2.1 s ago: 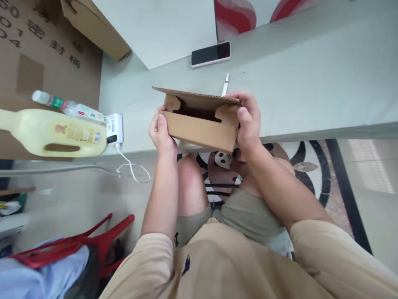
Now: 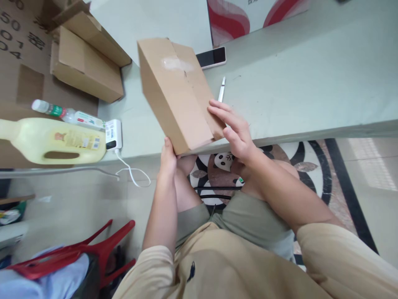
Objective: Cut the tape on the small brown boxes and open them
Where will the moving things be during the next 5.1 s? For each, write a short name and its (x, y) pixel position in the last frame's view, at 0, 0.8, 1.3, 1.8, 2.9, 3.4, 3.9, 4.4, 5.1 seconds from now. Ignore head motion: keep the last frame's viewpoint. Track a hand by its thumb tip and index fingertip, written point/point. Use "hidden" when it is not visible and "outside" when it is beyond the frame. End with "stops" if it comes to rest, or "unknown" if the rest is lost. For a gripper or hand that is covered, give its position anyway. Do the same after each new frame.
small brown cardboard box: (179, 94) (182, 115) (183, 114) (193, 116) (205, 109) (210, 111) (198, 114) (199, 115) (187, 119)
white utility knife: (221, 91) (221, 91) (217, 101) (225, 86) (215, 118) (226, 127) (255, 87) (247, 95) (249, 101)
right hand: (223, 132)/(203, 110) (217, 101)/(213, 99) (222, 115)/(222, 116) (238, 105)/(240, 99) (226, 119)/(220, 118) (242, 124)/(229, 128) (253, 95)/(248, 92) (240, 103)/(237, 97) (215, 143)/(208, 127)

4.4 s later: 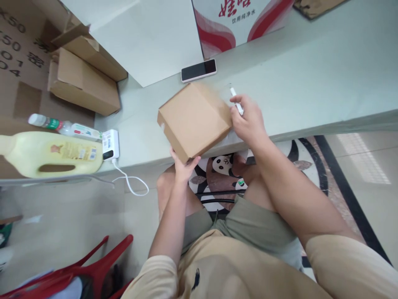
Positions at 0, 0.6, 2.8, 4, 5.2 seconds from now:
small brown cardboard box: (194, 120) (182, 124) (194, 131) (207, 99) outside
white utility knife: (236, 99) (237, 108) stops
left hand: (197, 156)/(174, 142) (173, 162)/(165, 151) unknown
right hand: (231, 107)/(228, 102) (210, 146)/(203, 131) (216, 119)/(217, 120) (240, 106)/(237, 107) unknown

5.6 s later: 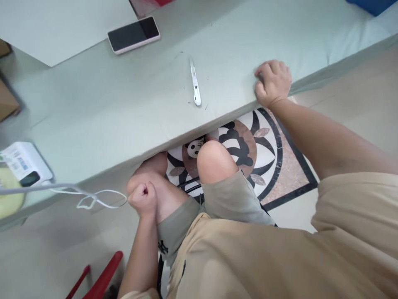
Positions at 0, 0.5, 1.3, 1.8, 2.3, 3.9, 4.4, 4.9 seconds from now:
small brown cardboard box: (7, 100) (7, 100) (7, 100) (7, 100) (7, 100) hidden (28, 124) outside
left hand: (147, 183)/(145, 199) (146, 186)/(145, 201) (146, 204)/(145, 224) (102, 137)/(106, 157) (8, 145)/(44, 168) outside/(10, 207) outside outside/(13, 151)
right hand: (256, 85)/(254, 76) (255, 86)/(256, 77) (256, 90)/(256, 80) (250, 97)/(249, 87) unknown

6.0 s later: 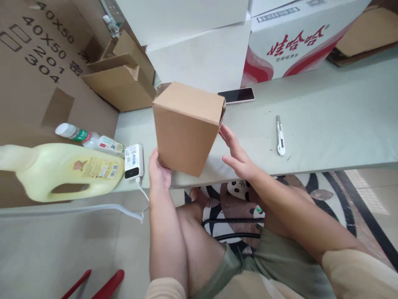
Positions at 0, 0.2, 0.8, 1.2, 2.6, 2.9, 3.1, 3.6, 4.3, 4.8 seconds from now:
small brown cardboard box: (188, 126) (202, 127) (192, 146) (194, 148) (214, 145) (216, 145) (216, 145) (217, 145) (215, 137) (220, 137)
white utility knife: (280, 136) (280, 136) (280, 136) hidden (281, 200) (276, 200) (271, 202) (305, 193) (257, 154) (257, 154)
left hand: (157, 149)/(163, 146) (181, 149)/(188, 159) (174, 156)/(167, 138) (182, 155)/(186, 145) (202, 160)/(209, 145) (204, 160)/(210, 144) (203, 160)/(210, 145) (206, 160)/(212, 146) (175, 149)/(188, 145) (184, 152)/(183, 142)
right hand: (221, 157)/(218, 126) (221, 160)/(213, 134) (207, 167)/(194, 160) (259, 136)/(258, 128) (254, 188)/(243, 182) (255, 189)/(242, 186) (251, 189)/(240, 186) (289, 188)/(283, 172) (259, 152)/(254, 135) (247, 155)/(245, 143)

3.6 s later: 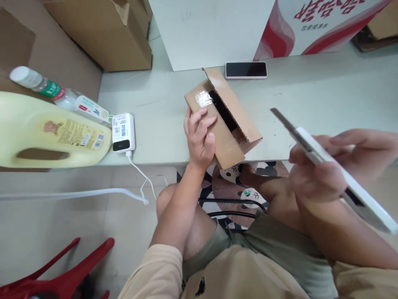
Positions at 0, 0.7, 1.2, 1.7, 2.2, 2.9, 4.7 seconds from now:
small brown cardboard box: (224, 119) (217, 112) (220, 114) (227, 114) (218, 129) (199, 111) outside
white utility knife: (333, 170) (260, 137) stops
left hand: (211, 134)/(218, 120) (174, 120)/(187, 119) (185, 123)/(183, 113) (189, 121)/(188, 119) (191, 127)/(184, 126) (147, 117)/(166, 108) (154, 114)/(182, 116)
right hand: (319, 163)/(312, 146) (261, 135)/(259, 117) (253, 135)/(251, 123) (277, 112)/(272, 110) (285, 114)/(278, 109) (267, 115)/(269, 125) (344, 108)/(324, 137)

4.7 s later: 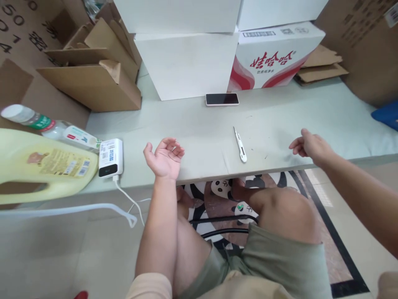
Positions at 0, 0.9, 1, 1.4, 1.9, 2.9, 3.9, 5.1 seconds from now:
small brown cardboard box: (93, 85) (93, 85) (93, 85) (106, 95) (139, 111) (212, 145) (216, 155) (200, 149)
left hand: (145, 140)/(171, 141) (124, 157)/(125, 159) (121, 159)/(122, 161) (121, 160)/(122, 163) (134, 146)/(145, 144) (186, 145)/(182, 142) (195, 159)/(195, 158) (210, 157)/(194, 128)
right hand: (298, 126)/(290, 149) (135, 114)/(130, 114) (122, 108)/(118, 103) (120, 95)/(119, 98) unknown

